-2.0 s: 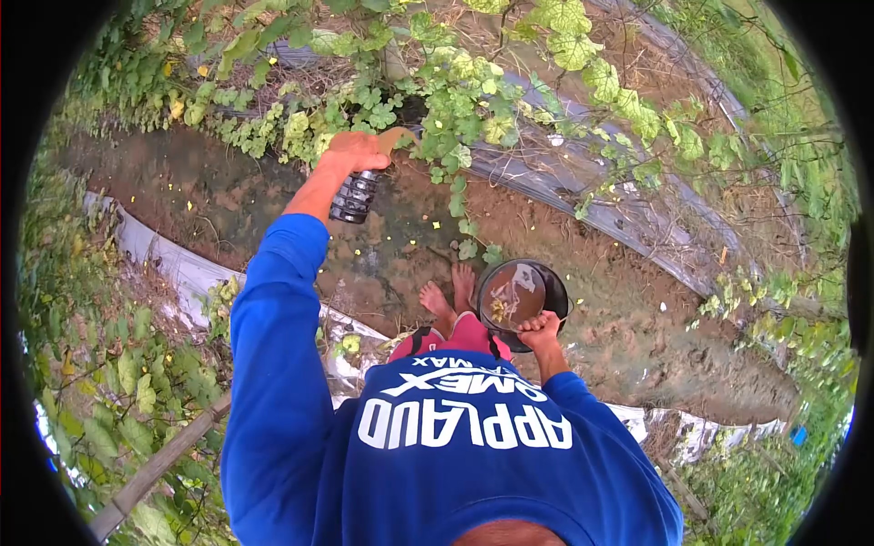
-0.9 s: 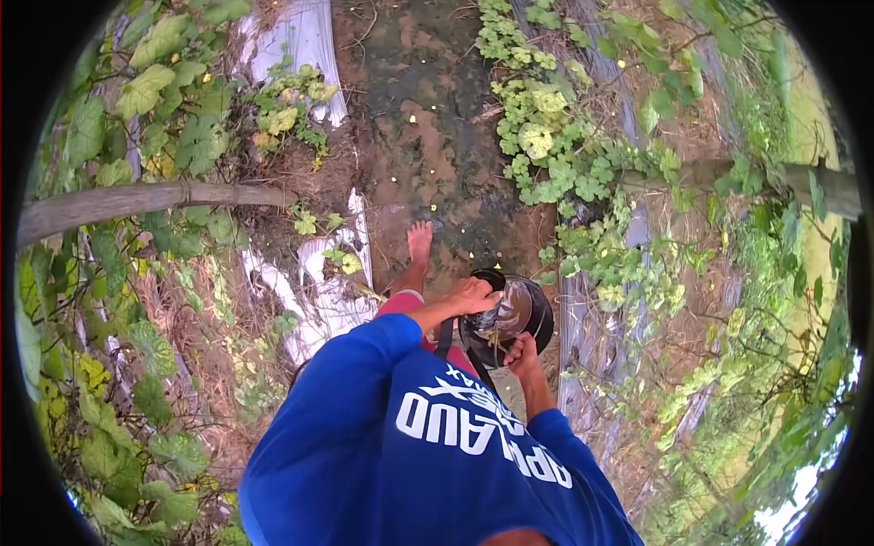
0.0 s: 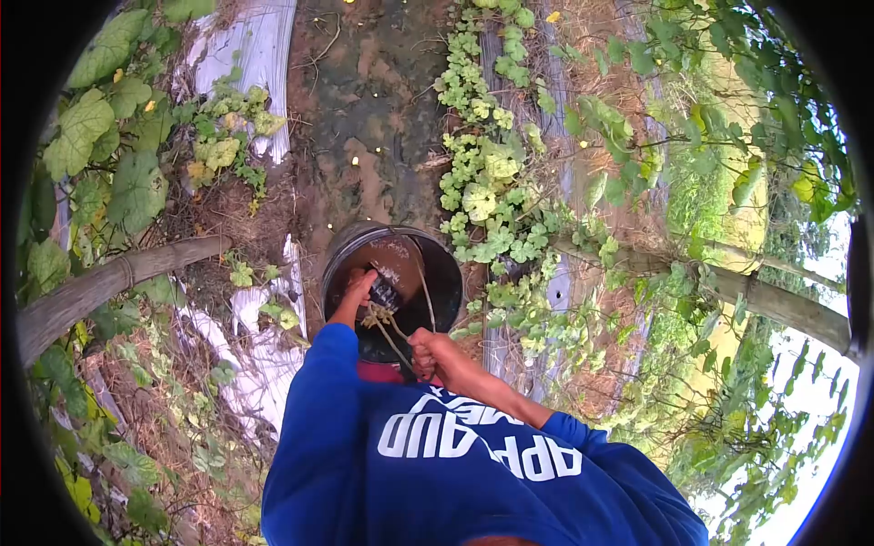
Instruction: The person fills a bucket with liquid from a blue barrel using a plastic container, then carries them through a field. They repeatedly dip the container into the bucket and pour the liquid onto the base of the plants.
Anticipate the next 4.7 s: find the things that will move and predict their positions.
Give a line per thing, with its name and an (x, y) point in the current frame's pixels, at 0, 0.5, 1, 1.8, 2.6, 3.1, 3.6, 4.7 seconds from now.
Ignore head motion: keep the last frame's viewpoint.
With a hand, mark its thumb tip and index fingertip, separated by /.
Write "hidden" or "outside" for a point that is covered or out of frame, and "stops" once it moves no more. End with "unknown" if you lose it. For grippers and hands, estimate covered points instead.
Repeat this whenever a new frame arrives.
black bucket with rope handle: (392, 291) (416, 279) (489, 241) (533, 263) (485, 211) (468, 116) (445, 47) outside
small dark ribbed plastic container: (381, 291) (377, 275) (475, 221) (532, 129) (303, 119) (232, 116) (215, 68) outside
left hand: (378, 272)/(367, 274) (389, 275)/(375, 273) (482, 239)/(468, 237) (550, 132)/(531, 119) (313, 110)/(302, 121) (238, 91)/(226, 100) (213, 65)/(205, 81) outside
right hand: (413, 340)/(431, 349) (428, 312)/(447, 323) (492, 251)/(501, 268) (544, 272)/(545, 286) (526, 225)/(532, 241) (516, 129)/(521, 143) (478, 52)/(484, 59) outside

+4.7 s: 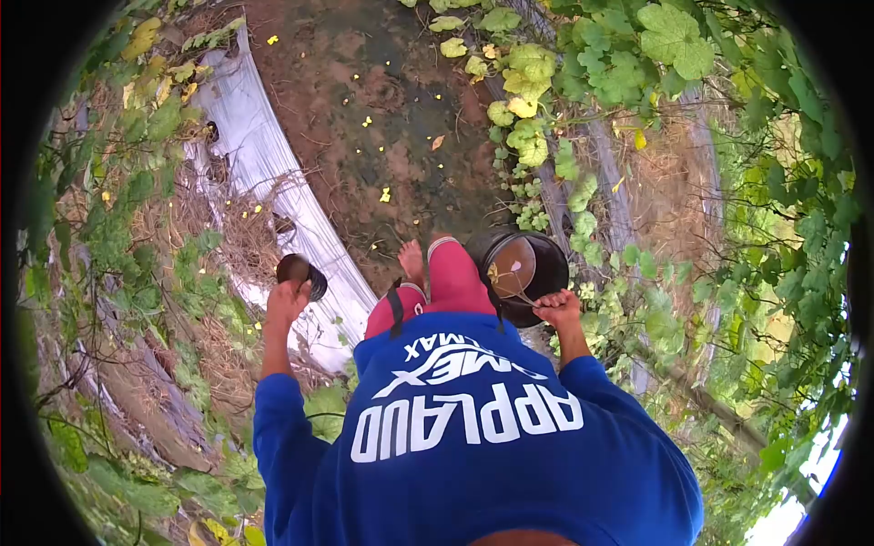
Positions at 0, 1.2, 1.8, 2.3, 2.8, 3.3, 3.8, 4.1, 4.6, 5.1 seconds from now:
black bucket with rope handle: (523, 277) (462, 183) (453, 169) (458, 168) (446, 129) (382, 47) outside outside outside outside
small dark ribbed plastic container: (302, 278) (294, 76) outside outside (368, 36) (359, 49) (325, 49) (309, 44) (304, 53) outside
left hand: (309, 285)/(300, 291) (301, 77)/(290, 81) outside outside (379, 34)/(366, 42) (365, 49)/(359, 63) (330, 36)/(327, 50) (299, 32)/(304, 46) (312, 44)/(306, 56) outside
right hand: (562, 290)/(563, 303) (477, 198)/(480, 214) (466, 189)/(467, 203) (473, 180)/(477, 193) (456, 136)/(467, 143) (392, 56)/(402, 55) outside outside outside outside

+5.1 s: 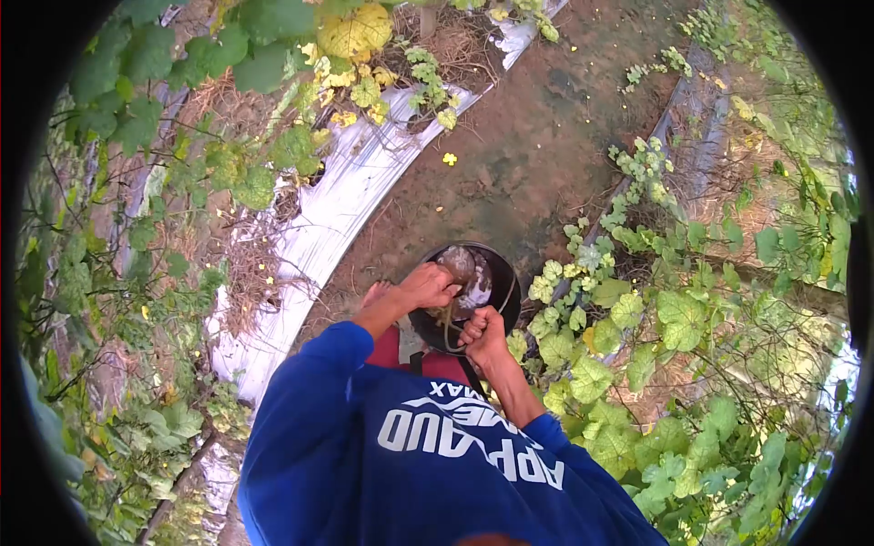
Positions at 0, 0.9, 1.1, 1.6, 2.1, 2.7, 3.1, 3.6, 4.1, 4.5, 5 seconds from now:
black bucket with rope handle: (467, 296) (539, 303) (534, 307) (511, 306) (519, 323) (532, 306) (577, 276) (612, 219) (642, 177) (656, 147) (652, 114)
small dark ribbed plastic container: (455, 270) (406, 110) (419, 102) (535, 142) (648, 231) (676, 203) (634, 86) (689, 93) (720, 94) (656, 28) outside
left hand: (452, 290)/(441, 287) (427, 103)/(417, 100) (425, 102)/(412, 101) (534, 151)/(525, 141) (659, 251)/(656, 238) (673, 209)/(664, 196) (640, 100)/(630, 92) (703, 109)/(697, 102) (719, 95)/(712, 87) (660, 34)/(649, 29) outside
right hand: (478, 309)/(487, 328) (573, 331)/(565, 345) (561, 336)/(552, 348) (534, 337)/(525, 346) (533, 346)/(525, 354) (545, 332)/(540, 341) (596, 305)/(593, 312) (632, 249)/(632, 247) (665, 190)/(664, 192) (680, 156)/(681, 161) (675, 117)/(681, 124)

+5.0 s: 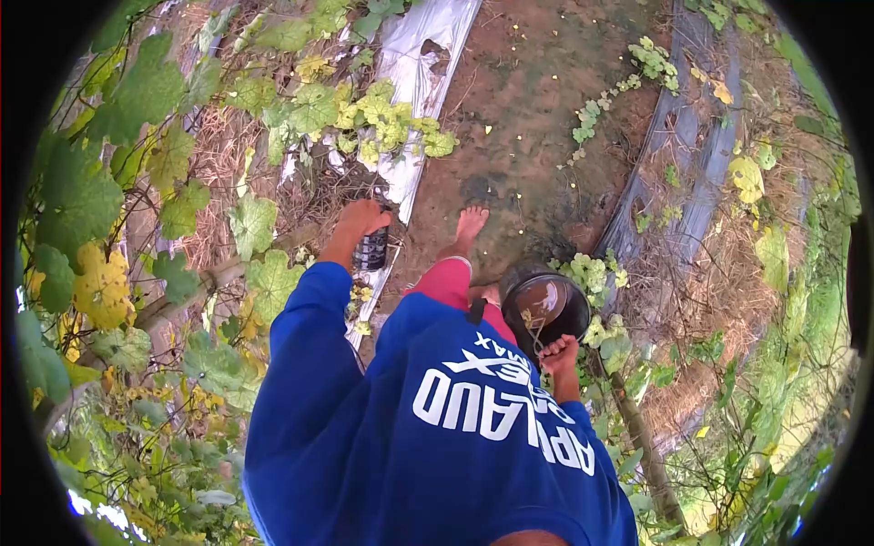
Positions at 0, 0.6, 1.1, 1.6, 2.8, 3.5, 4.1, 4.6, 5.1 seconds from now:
black bucket with rope handle: (545, 310) (542, 221) (534, 194) (540, 190) (506, 175) (495, 177) (490, 172) (503, 165) (584, 160)
small dark ribbed plastic container: (371, 242) (385, 196) (518, 190) (528, 199) (491, 185) (491, 195) (479, 175) (492, 165) (487, 69)
left hand: (390, 215)/(372, 211) (392, 201)/(379, 206) (516, 197)/(503, 200) (529, 203)/(520, 207) (495, 185)/(489, 193) (489, 179)/(482, 188) (489, 181)/(480, 188) (499, 180)/(491, 180) (485, 84)/(470, 84)
right hand: (563, 333)/(565, 349) (556, 233)/(565, 247) (563, 207)/(564, 216) (583, 216)/(590, 218) (533, 190)/(537, 198) (521, 198)/(528, 199) (512, 192)/(520, 198) (527, 187)/(535, 190) (601, 193)/(603, 197)

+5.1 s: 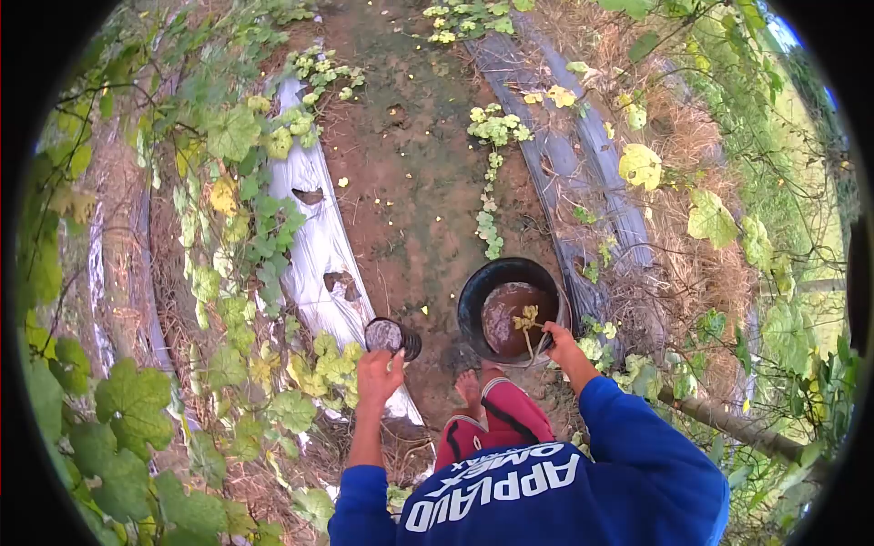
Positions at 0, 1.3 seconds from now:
black bucket with rope handle: (512, 311) (535, 173)
small dark ribbed plastic container: (392, 340) (459, 49)
left hand: (401, 357)/(391, 363) (463, 53)/(456, 50)
right hand: (543, 327)/(546, 328) (552, 194)/(546, 201)

